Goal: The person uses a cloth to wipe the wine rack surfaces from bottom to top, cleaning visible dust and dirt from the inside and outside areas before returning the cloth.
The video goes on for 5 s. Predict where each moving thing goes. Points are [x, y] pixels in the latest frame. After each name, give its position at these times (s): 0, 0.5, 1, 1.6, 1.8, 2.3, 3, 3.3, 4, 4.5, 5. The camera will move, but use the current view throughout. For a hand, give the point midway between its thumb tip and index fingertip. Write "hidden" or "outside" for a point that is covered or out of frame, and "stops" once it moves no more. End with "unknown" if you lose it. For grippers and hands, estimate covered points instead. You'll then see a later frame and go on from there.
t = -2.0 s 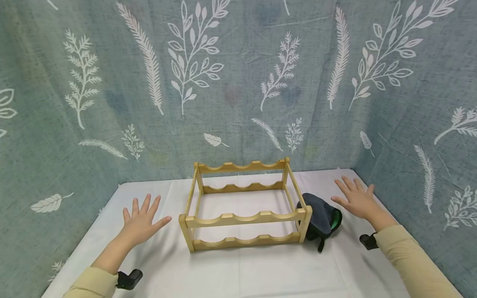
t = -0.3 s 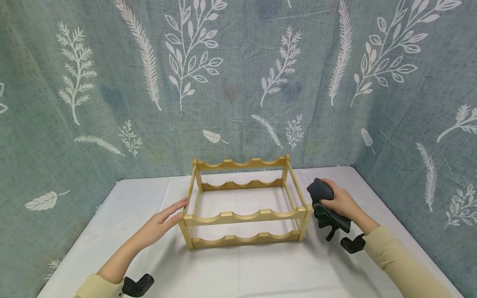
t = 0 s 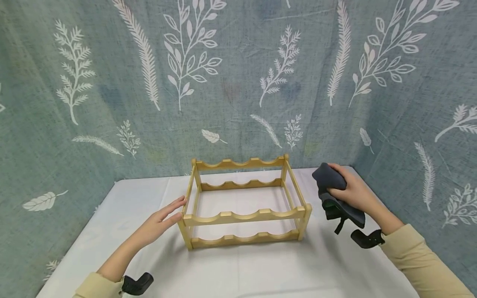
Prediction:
dark blue-gray cloth with green lining: [334, 194] [325, 196] [291, 218] [251, 264] [238, 267] [223, 263] [250, 261] [271, 260] [302, 261] [310, 261] [283, 264]
right hand: [319, 176] [306, 178] [270, 200] [223, 252] [211, 259] [199, 256] [227, 250] [246, 249] [278, 248] [285, 247] [257, 250]

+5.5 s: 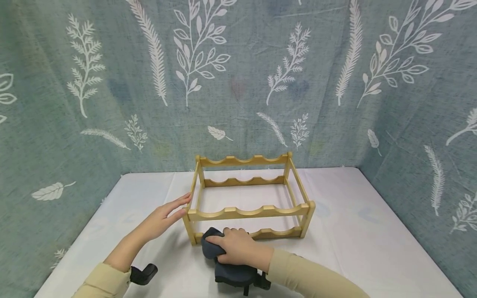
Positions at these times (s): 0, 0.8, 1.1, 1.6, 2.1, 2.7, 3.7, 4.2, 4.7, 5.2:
dark blue-gray cloth with green lining: [228, 259] [254, 262] [273, 260] [300, 260] [318, 260] [335, 232] [340, 241] [332, 245] [333, 246] [335, 234]
right hand: [204, 248] [230, 251] [249, 249] [277, 246] [291, 245] [307, 221] [312, 232] [304, 237] [304, 238] [308, 223]

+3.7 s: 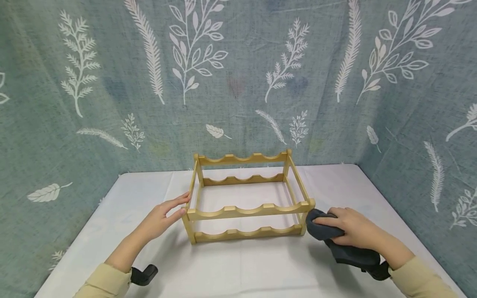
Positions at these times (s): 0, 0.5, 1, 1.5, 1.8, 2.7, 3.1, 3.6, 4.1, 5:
dark blue-gray cloth with green lining: [340, 239] [332, 243] [333, 244] [335, 232] [328, 250] [298, 254] [226, 253] [227, 243] [286, 242] [248, 248]
right hand: [312, 230] [304, 235] [304, 236] [308, 221] [300, 240] [268, 242] [201, 240] [204, 229] [263, 226] [224, 235]

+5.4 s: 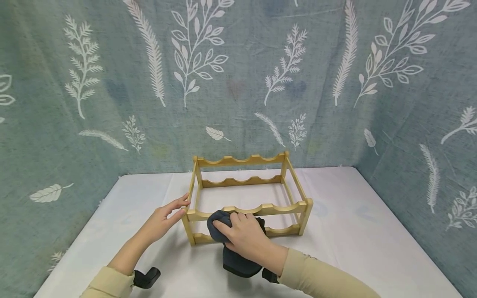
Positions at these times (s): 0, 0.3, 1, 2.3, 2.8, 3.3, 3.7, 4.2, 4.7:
dark blue-gray cloth with green lining: [235, 244] [266, 242] [313, 242] [325, 211] [271, 167] [233, 193] [235, 194] [252, 193] [266, 191]
right hand: [211, 232] [241, 229] [290, 226] [305, 193] [246, 158] [213, 190] [215, 189] [234, 187] [250, 187]

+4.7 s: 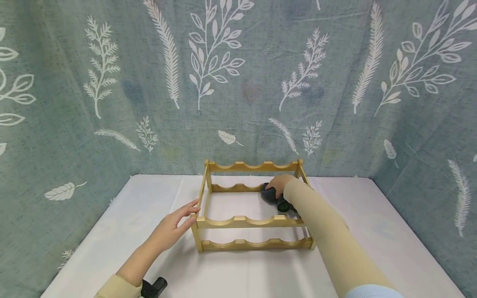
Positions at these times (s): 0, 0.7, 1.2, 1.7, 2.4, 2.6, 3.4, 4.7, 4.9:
dark blue-gray cloth with green lining: [277, 199] [250, 197] [232, 195] [233, 195] [260, 197] [264, 198] [281, 200] [247, 185] [267, 185]
right hand: [261, 194] [232, 197] [215, 195] [220, 193] [244, 194] [242, 195] [263, 195] [227, 178] [246, 178]

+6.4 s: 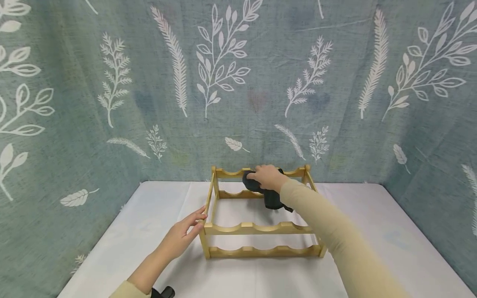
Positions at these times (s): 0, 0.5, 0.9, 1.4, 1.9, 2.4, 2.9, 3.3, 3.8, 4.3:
dark blue-gray cloth with green lining: [264, 189] [294, 188] [290, 177] [317, 170] [325, 190] [324, 195] [327, 199] [334, 209] [340, 223] [336, 234]
left hand: [197, 214] [197, 214] [196, 214] [197, 215] [196, 215] [197, 215] [196, 217] [195, 209] [196, 191] [192, 182]
right hand: [245, 183] [275, 181] [271, 167] [303, 155] [304, 179] [305, 183] [306, 187] [311, 195] [317, 207] [314, 214]

